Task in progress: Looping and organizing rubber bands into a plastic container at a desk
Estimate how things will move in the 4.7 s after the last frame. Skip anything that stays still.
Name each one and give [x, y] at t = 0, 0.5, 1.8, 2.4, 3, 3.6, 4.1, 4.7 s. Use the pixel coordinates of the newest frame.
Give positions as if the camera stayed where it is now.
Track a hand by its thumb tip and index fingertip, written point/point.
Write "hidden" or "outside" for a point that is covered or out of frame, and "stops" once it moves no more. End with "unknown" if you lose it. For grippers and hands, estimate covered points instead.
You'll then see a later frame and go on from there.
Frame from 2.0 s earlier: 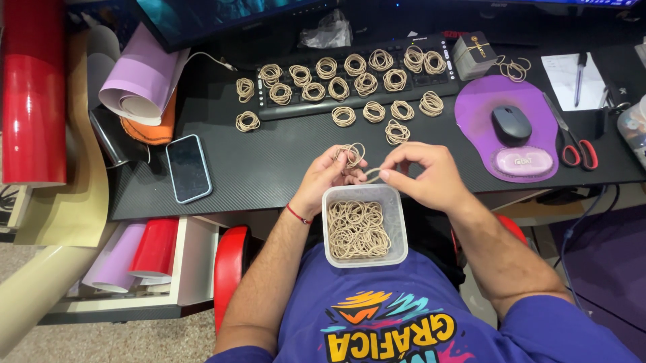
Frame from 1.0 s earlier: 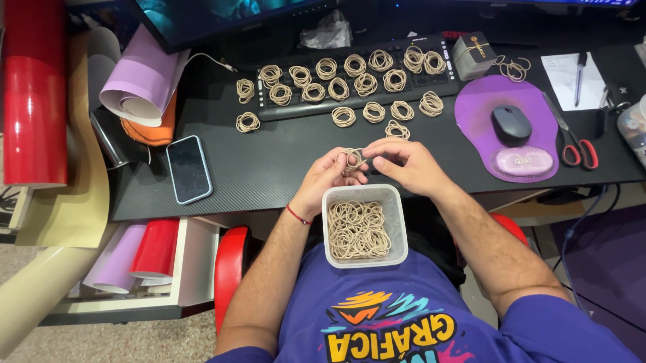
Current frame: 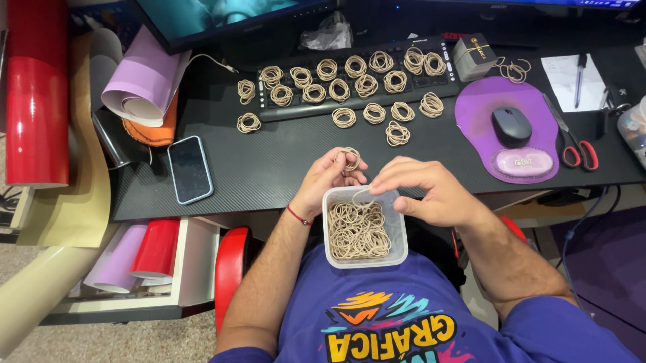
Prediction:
bundle of tan rubber bands: [349, 159] [353, 159] [355, 163] [349, 160] [340, 157] [346, 182] [329, 174] [320, 160]
left hand: [342, 154]/[354, 158] [343, 157]/[362, 157] [357, 168]/[364, 168] [350, 158]/[357, 161] [337, 155]/[345, 158] [355, 188]/[355, 192] [326, 170]/[340, 174] [319, 157]/[328, 156]
right hand: [392, 207]/[374, 194] [375, 159]/[374, 152] [368, 162]/[367, 158] [384, 152]/[386, 151] [371, 195]/[370, 189] [364, 184]/[365, 170] [373, 190]/[377, 190] [364, 197]/[364, 190]

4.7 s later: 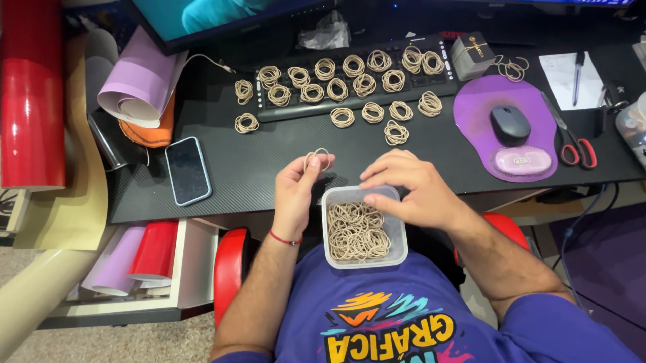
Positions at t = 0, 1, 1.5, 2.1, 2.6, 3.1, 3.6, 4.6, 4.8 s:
bundle of tan rubber bands: [318, 160] [333, 153] [339, 160] [343, 168] [344, 167] [345, 165] [346, 160] [337, 159] [339, 161]
left hand: [317, 157]/[326, 156] [334, 151]/[348, 149] [337, 156]/[352, 153] [359, 179]/[361, 174] [356, 180]/[358, 176] [352, 172]/[354, 165] [352, 168]/[357, 156] [323, 152]/[347, 154] [326, 154]/[350, 158]
right hand: [363, 197]/[363, 190] [389, 193]/[367, 165] [393, 242]/[364, 216] [375, 194]/[345, 179] [377, 181]/[348, 173] [382, 171]/[356, 170] [377, 166]/[359, 162] [388, 196]/[365, 184] [379, 171]/[351, 163]

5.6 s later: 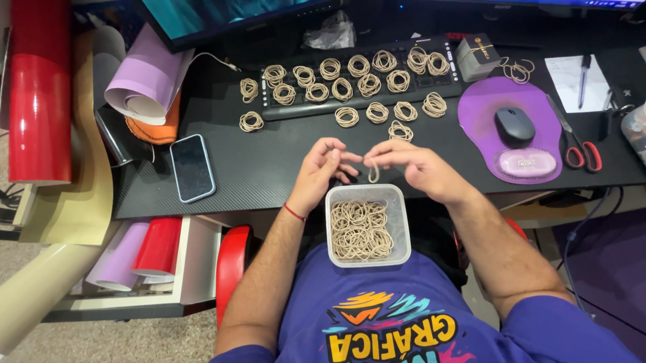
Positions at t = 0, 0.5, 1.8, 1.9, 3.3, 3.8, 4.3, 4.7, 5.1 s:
bundle of tan rubber bands: [346, 117] [344, 117] [351, 145] [354, 150] [354, 153] stops
left hand: [337, 152]/[344, 148] [352, 138]/[350, 122] [344, 145]/[355, 145] [349, 149]/[359, 149] [350, 149]/[359, 153] [353, 154]/[363, 156] [360, 158]/[367, 151] [361, 160]/[369, 154] [362, 162]/[368, 156]
right hand: [411, 173]/[368, 163] [403, 244]/[374, 222] [362, 145]/[362, 133] [361, 147]/[361, 141] [380, 172]/[381, 177] [369, 210]/[367, 200] [368, 156]/[366, 140] [368, 160]/[366, 145] [370, 159]/[371, 150]

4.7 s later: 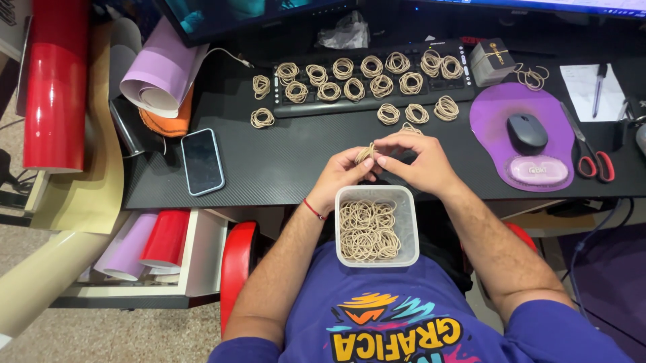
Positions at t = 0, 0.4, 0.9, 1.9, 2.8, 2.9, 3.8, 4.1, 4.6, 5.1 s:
right hand: [378, 161]/[376, 145] [380, 159]/[381, 150] [389, 152]/[391, 151] [381, 185]/[383, 177] [392, 162]/[384, 155] [392, 163]/[386, 156] [399, 223]/[379, 225] [395, 167]/[381, 159] [386, 159]/[377, 152] [389, 159]/[378, 159]

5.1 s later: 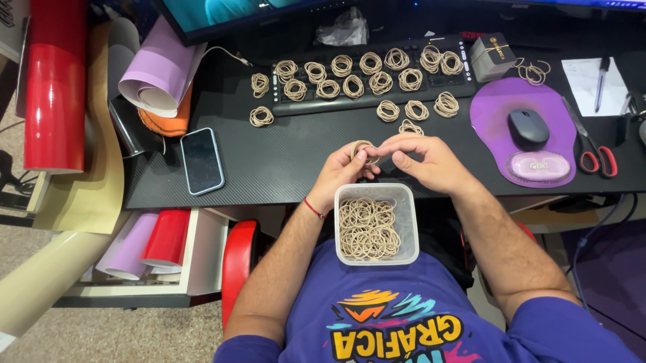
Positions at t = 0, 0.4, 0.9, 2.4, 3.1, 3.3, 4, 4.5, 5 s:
right hand: [389, 155]/[378, 156] [398, 163]/[387, 160] [407, 255]/[394, 242] [377, 161]/[380, 155] [394, 157]/[399, 155] [393, 171]/[400, 170] [384, 215]/[380, 209] [382, 152]/[381, 148] [383, 158]/[385, 158]

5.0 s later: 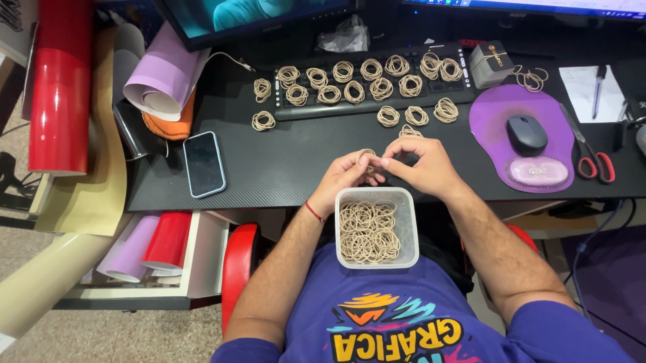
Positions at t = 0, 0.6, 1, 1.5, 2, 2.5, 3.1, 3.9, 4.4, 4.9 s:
right hand: [383, 162]/[385, 162] [395, 162]/[396, 166] [384, 215]/[388, 216] [386, 170]/[384, 165] [386, 165]/[378, 159] [396, 175]/[385, 167] [419, 243]/[399, 214] [400, 172]/[394, 169] [383, 166]/[374, 158] [380, 167]/[381, 156]

